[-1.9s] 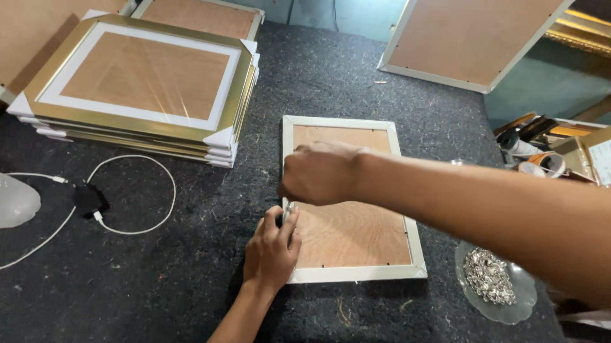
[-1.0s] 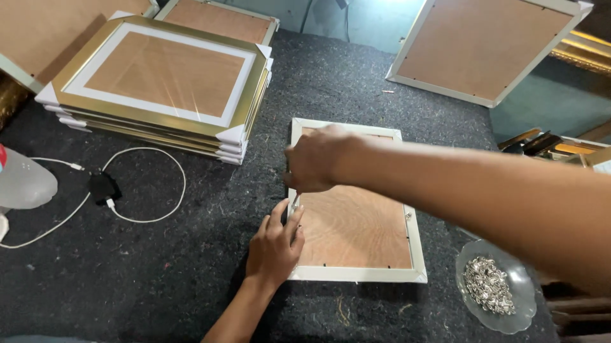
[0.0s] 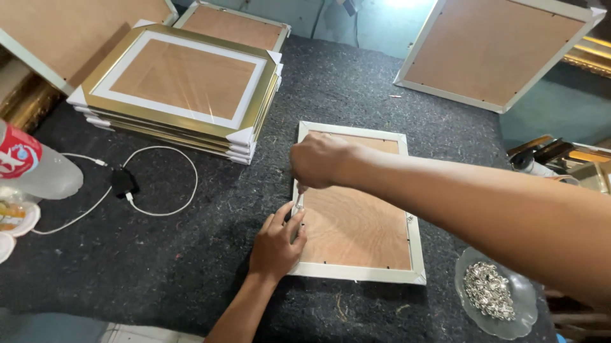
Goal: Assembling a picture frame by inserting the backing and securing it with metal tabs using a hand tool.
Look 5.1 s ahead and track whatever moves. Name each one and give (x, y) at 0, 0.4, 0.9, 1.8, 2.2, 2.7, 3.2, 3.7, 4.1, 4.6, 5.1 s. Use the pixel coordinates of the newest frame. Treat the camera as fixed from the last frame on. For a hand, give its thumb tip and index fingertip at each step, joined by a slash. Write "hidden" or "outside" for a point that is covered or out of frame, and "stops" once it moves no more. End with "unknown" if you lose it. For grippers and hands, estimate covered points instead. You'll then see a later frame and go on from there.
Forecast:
screwdriver with red and dark handle: (302, 189) (303, 195) (304, 190) (291, 196) (299, 189) (295, 190) (293, 190) (295, 197) (295, 193) (298, 190) (294, 194)
left hand: (302, 227)/(303, 210) (303, 231)/(308, 213) (302, 233)/(305, 212) (293, 235)/(299, 218) stops
right hand: (294, 185)/(304, 179) (298, 189)/(307, 187) (303, 184)/(314, 180) (290, 189)/(304, 192) (292, 189)/(313, 168) (294, 191)/(300, 182) (292, 190)/(292, 190) (299, 186)/(295, 194) (280, 179)/(305, 178) (304, 188)/(306, 190) (289, 184)/(297, 193)

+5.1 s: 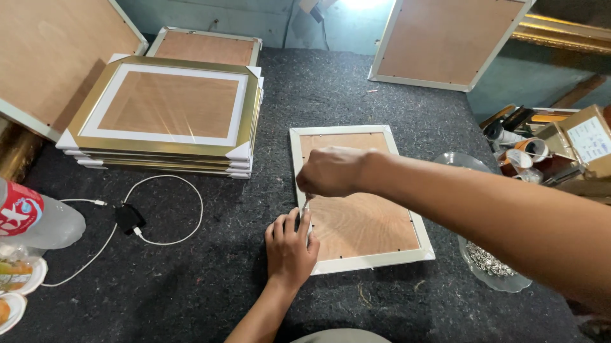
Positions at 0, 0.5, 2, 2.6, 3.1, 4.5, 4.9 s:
screwdriver with red and dark handle: (308, 196) (306, 195) (395, 212) (465, 205) (466, 199) (435, 189) (435, 189)
left hand: (310, 234)/(307, 211) (309, 234)/(309, 213) (312, 235)/(306, 207) (422, 228)/(420, 203) (425, 230)/(425, 202) (419, 232)/(419, 204) (419, 235)/(418, 204)
right hand: (302, 187)/(311, 195) (318, 185)/(311, 200) (420, 224)/(408, 224) (490, 201)/(477, 206) (489, 191)/(480, 195) (436, 184)/(442, 190) (449, 180)/(444, 184)

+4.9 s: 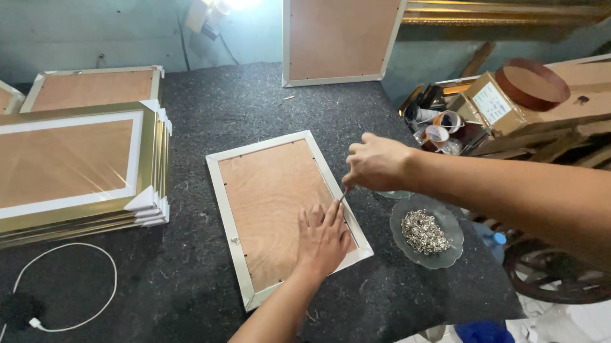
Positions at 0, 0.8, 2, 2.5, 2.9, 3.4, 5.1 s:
white-edged picture frame with plywood backing: (281, 212) (279, 209) (278, 211) (280, 209) (284, 211) (299, 207) (238, 192)
screwdriver with red and dark handle: (348, 188) (347, 189) (346, 191) (375, 221) (379, 241) (379, 231) hidden
left hand: (348, 235)/(341, 204) (347, 233)/(340, 203) (348, 233)/(337, 203) (350, 231)/(338, 198) (348, 228)/(344, 199) (263, 267)/(258, 268) (161, 285)/(159, 270)
right hand: (357, 177)/(356, 181) (354, 182)/(359, 187) (352, 179)/(356, 188) (395, 233)/(386, 227) (387, 272)/(378, 247) (374, 254)/(369, 237) unknown

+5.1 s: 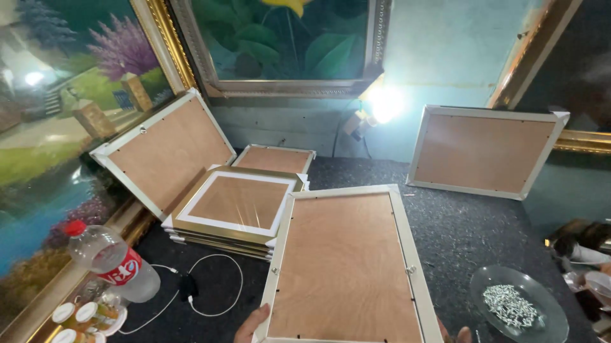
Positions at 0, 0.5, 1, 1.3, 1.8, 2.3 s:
white-edged picture frame with plywood backing: (346, 267) (310, 224) (252, 197) (235, 195) stops
left hand: (268, 318)/(270, 305) (269, 292)/(278, 265) (198, 234)/(197, 224) (191, 232)/(191, 225) (199, 235)/(196, 231) (211, 236)/(198, 231)

